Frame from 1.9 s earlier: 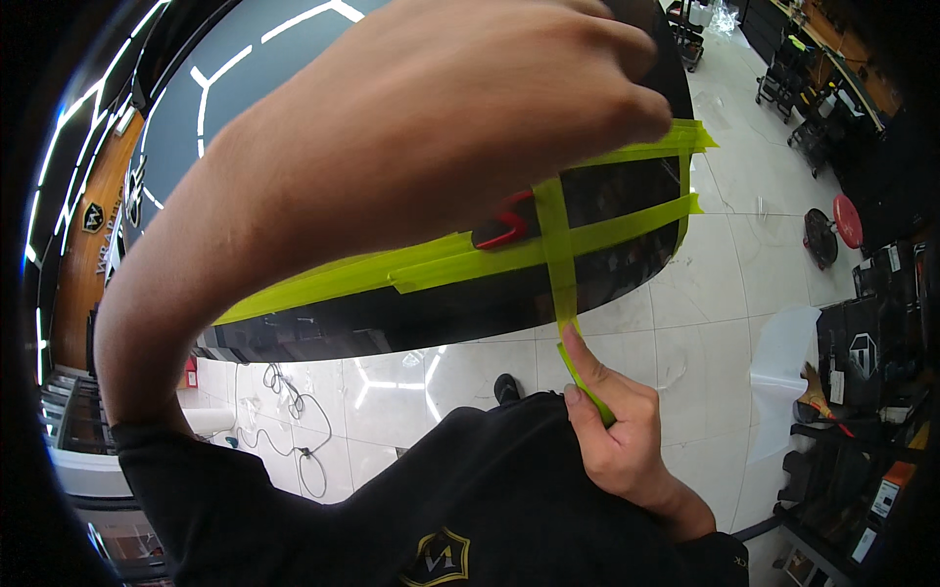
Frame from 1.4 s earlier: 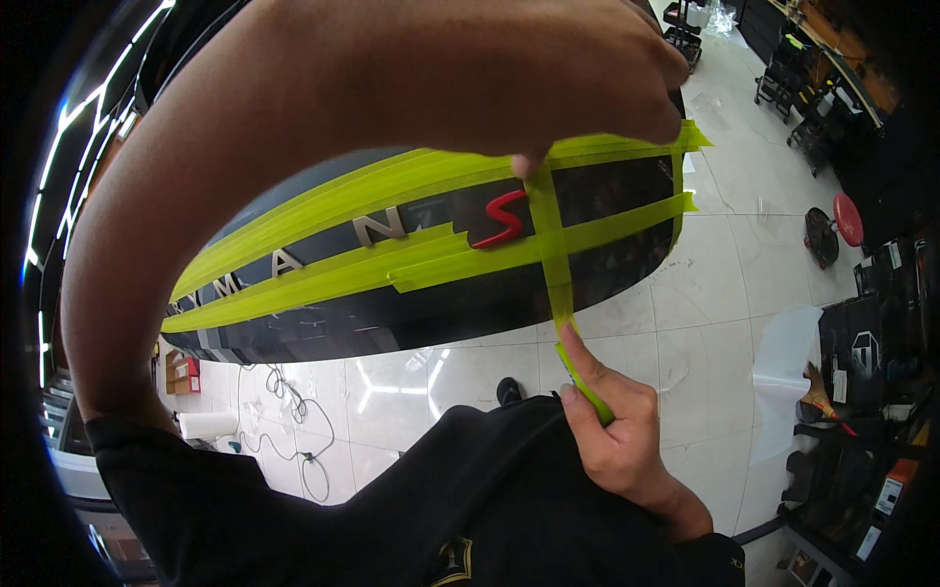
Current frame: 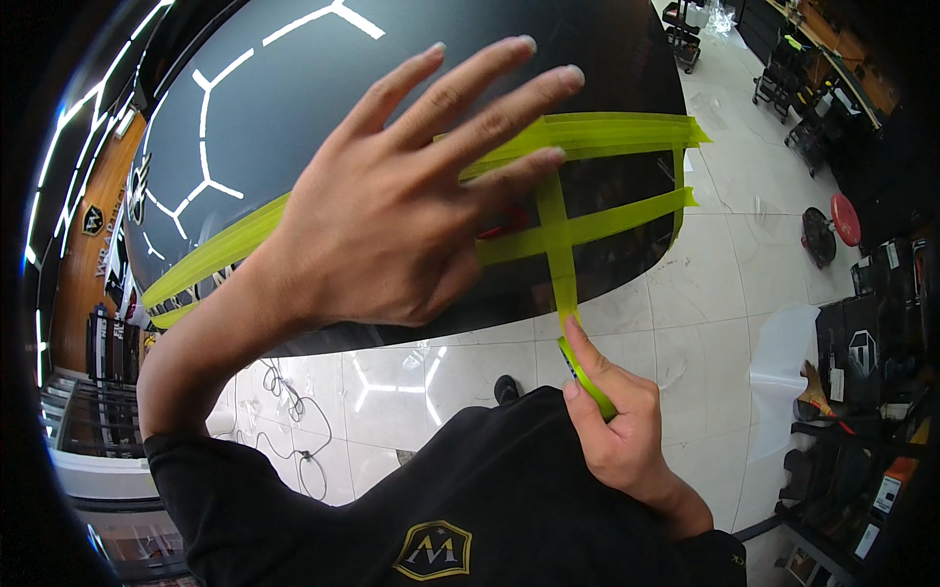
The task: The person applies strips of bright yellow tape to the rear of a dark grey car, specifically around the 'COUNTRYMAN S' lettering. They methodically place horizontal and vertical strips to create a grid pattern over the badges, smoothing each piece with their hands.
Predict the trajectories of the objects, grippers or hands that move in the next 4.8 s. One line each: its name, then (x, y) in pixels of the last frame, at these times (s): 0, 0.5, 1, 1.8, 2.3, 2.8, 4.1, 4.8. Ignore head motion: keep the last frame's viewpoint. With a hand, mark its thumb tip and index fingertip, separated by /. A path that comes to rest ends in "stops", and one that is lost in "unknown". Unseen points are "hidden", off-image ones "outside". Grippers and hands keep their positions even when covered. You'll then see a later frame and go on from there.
roll of bright yellow tape: (586, 382) (588, 381) (583, 383) (584, 357) (554, 347) (558, 341) (613, 342) (597, 365)
left hand: (440, 222)/(547, 165) (464, 267)/(560, 227) (465, 282)/(577, 251) (505, 328)/(585, 293) (506, 342)/(581, 310) (499, 337)/(573, 316) (608, 370)/(599, 323) (594, 369)/(593, 362)
right hand: (578, 387)/(576, 320) (577, 387)/(575, 317) (578, 397)/(580, 326) (603, 354)/(635, 292) (589, 325)/(572, 329) (574, 328)/(557, 327) (619, 365)/(608, 341) (604, 388)/(596, 358)

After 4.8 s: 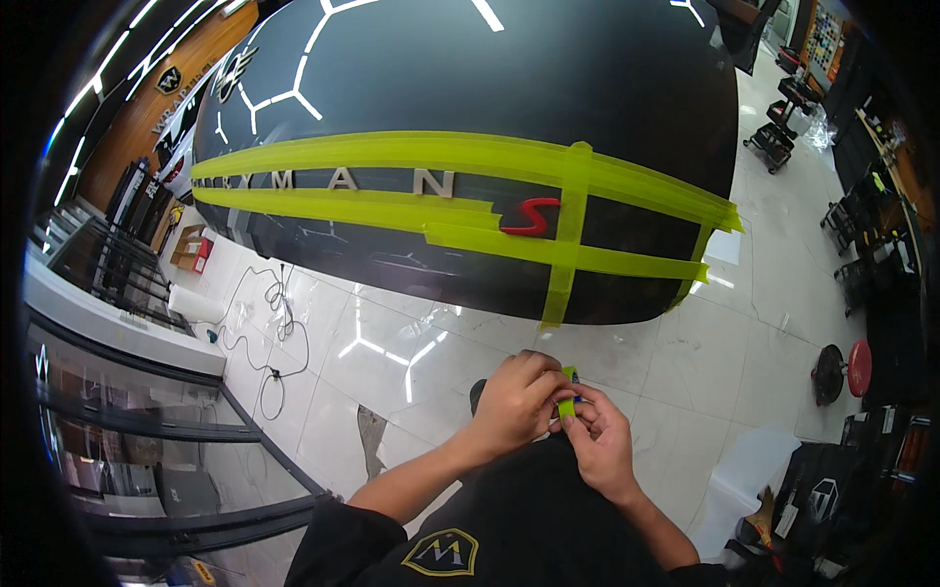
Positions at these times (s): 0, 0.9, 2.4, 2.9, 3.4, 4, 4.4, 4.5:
roll of bright yellow tape: (567, 393) (570, 440) (555, 417) (544, 415) (463, 395) (487, 395) (483, 390) (479, 388)
left hand: (562, 395)/(564, 387) (538, 419)/(547, 410) (606, 175)/(620, 157) (569, 131)/(581, 133) (454, 160)/(467, 164) (498, 151)/(506, 155) stops
right hand: (565, 417)/(569, 387) (571, 461)/(584, 418) (565, 462)/(600, 406) (551, 463)/(579, 405) (455, 438)/(447, 416) (486, 422)/(470, 408) (484, 417)/(469, 403) (481, 415)/(467, 401)

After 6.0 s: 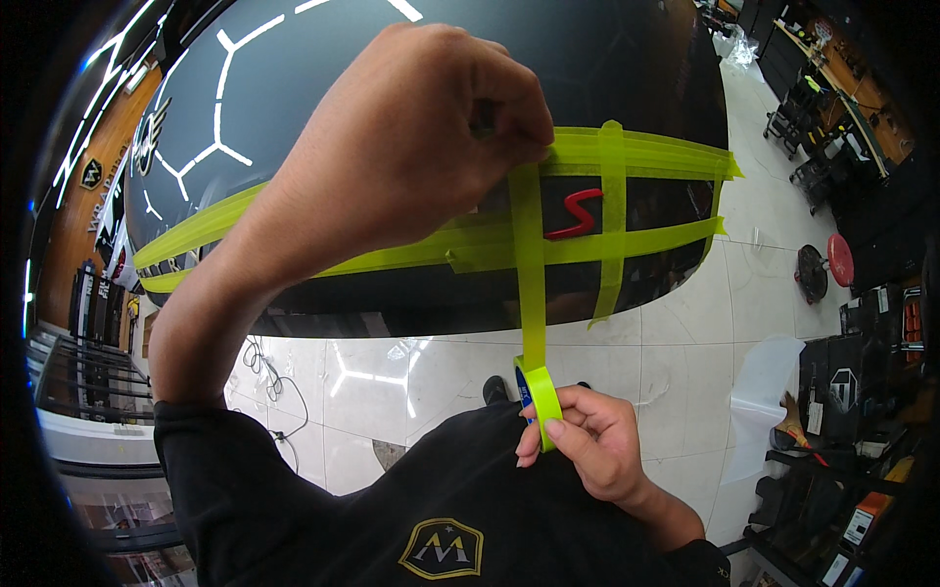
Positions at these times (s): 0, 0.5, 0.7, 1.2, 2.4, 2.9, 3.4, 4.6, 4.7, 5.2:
roll of bright yellow tape: (538, 404) (537, 403) (537, 404) (537, 401) (540, 400) (532, 373) (525, 354) (558, 372) (566, 381) (574, 393)
left hand: (514, 137)/(520, 143) (519, 127)/(527, 118) (543, 130)/(515, 68) (548, 108)/(518, 80) (493, 362)/(555, 275) (473, 355)/(559, 283) unknown
right hand: (552, 424)/(526, 415) (552, 426)/(527, 415) (551, 426)/(526, 415) (547, 418)/(523, 407) (561, 399)/(529, 397) (546, 378)/(529, 374) (542, 336)/(528, 340) (564, 371)/(550, 367) (565, 397)/(550, 380) (578, 419)/(568, 397)

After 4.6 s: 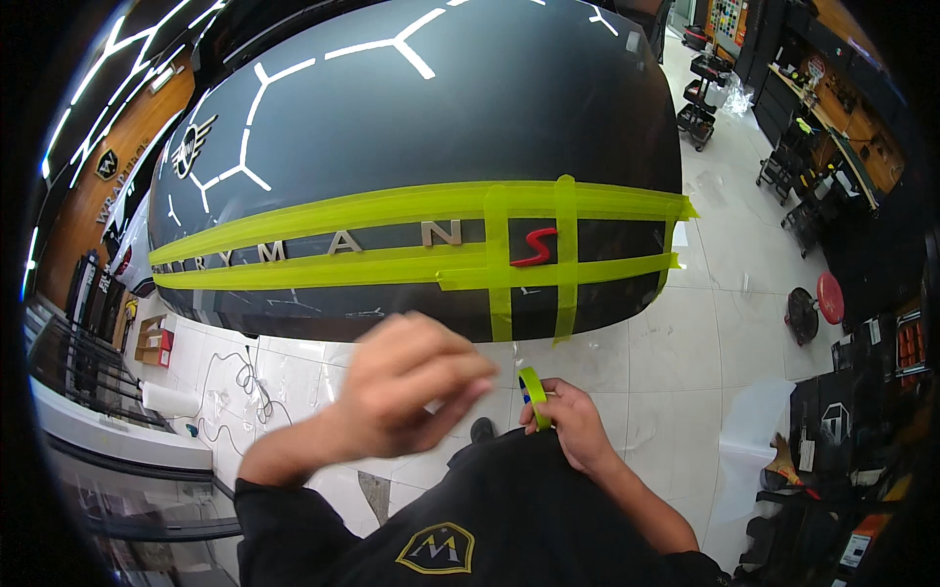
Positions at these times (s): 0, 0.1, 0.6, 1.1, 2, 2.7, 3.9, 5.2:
roll of bright yellow tape: (533, 398) (535, 398) (547, 416) (541, 415) (563, 419) (561, 433) (595, 437) (650, 449)
left hand: (483, 391)/(490, 367) (526, 421)/(532, 385) (550, 431)/(549, 405) (545, 434)/(543, 419) (553, 410)/(552, 403) (544, 422)/(539, 420) (562, 430)/(555, 428) (580, 430)/(576, 432)
right hand: (538, 397)/(527, 394) (536, 417)/(524, 402) (550, 441)/(542, 422) (546, 444)/(535, 430) (572, 433)/(558, 422) (567, 450)/(556, 433) (599, 447)/(593, 428) (674, 463)/(661, 441)

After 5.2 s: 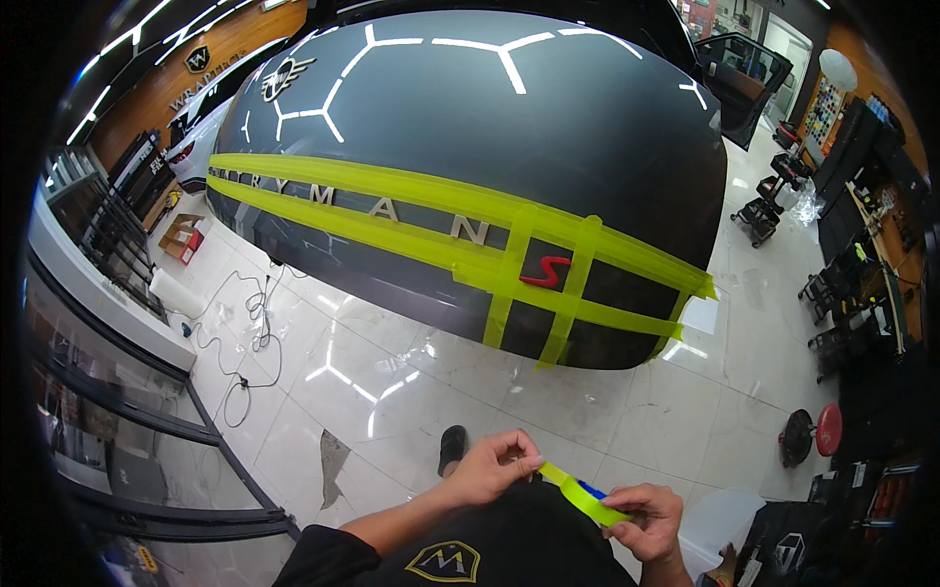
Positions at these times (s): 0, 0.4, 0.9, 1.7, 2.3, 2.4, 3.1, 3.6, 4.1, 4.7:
roll of bright yellow tape: (593, 502) (699, 444) (745, 378) (719, 320) (717, 319) stops
left hand: (538, 461)/(534, 461) (528, 434)/(515, 430) (515, 312)/(495, 314) (502, 233)/(487, 240) (504, 234)/(489, 238) (507, 232)/(491, 237) (507, 232)/(490, 238) (508, 229)/(491, 235) (509, 230)/(485, 221) (460, 238)/(468, 197)
right hand: (611, 524)/(607, 499) (685, 459)/(700, 427) (729, 367)/(748, 378) (706, 295)/(729, 315) (701, 293)/(724, 315) stops

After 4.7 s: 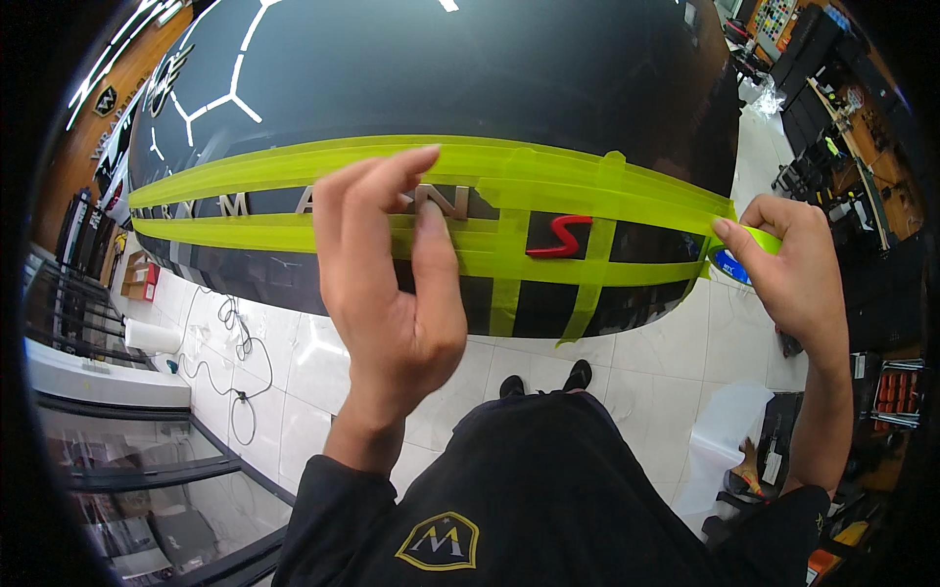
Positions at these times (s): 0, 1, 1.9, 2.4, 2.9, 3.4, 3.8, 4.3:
roll of bright yellow tape: (742, 257) (748, 259) (734, 246) (684, 223) (732, 216) (758, 245) (755, 248) (751, 263)
left hand: (429, 216)/(427, 156) (649, 320)/(617, 208) (632, 309)/(619, 201) (629, 301)/(616, 198) (629, 295)/(613, 189) (611, 303)/(602, 200) (598, 309)/(575, 206) (574, 322)/(542, 216)
right hand: (726, 226)/(748, 243) (729, 229)/(751, 244) (765, 266)/(760, 254) (724, 229)/(707, 238) (720, 199)/(742, 210) (750, 251)/(761, 258) (747, 251)/(759, 257) (746, 285)/(759, 281)

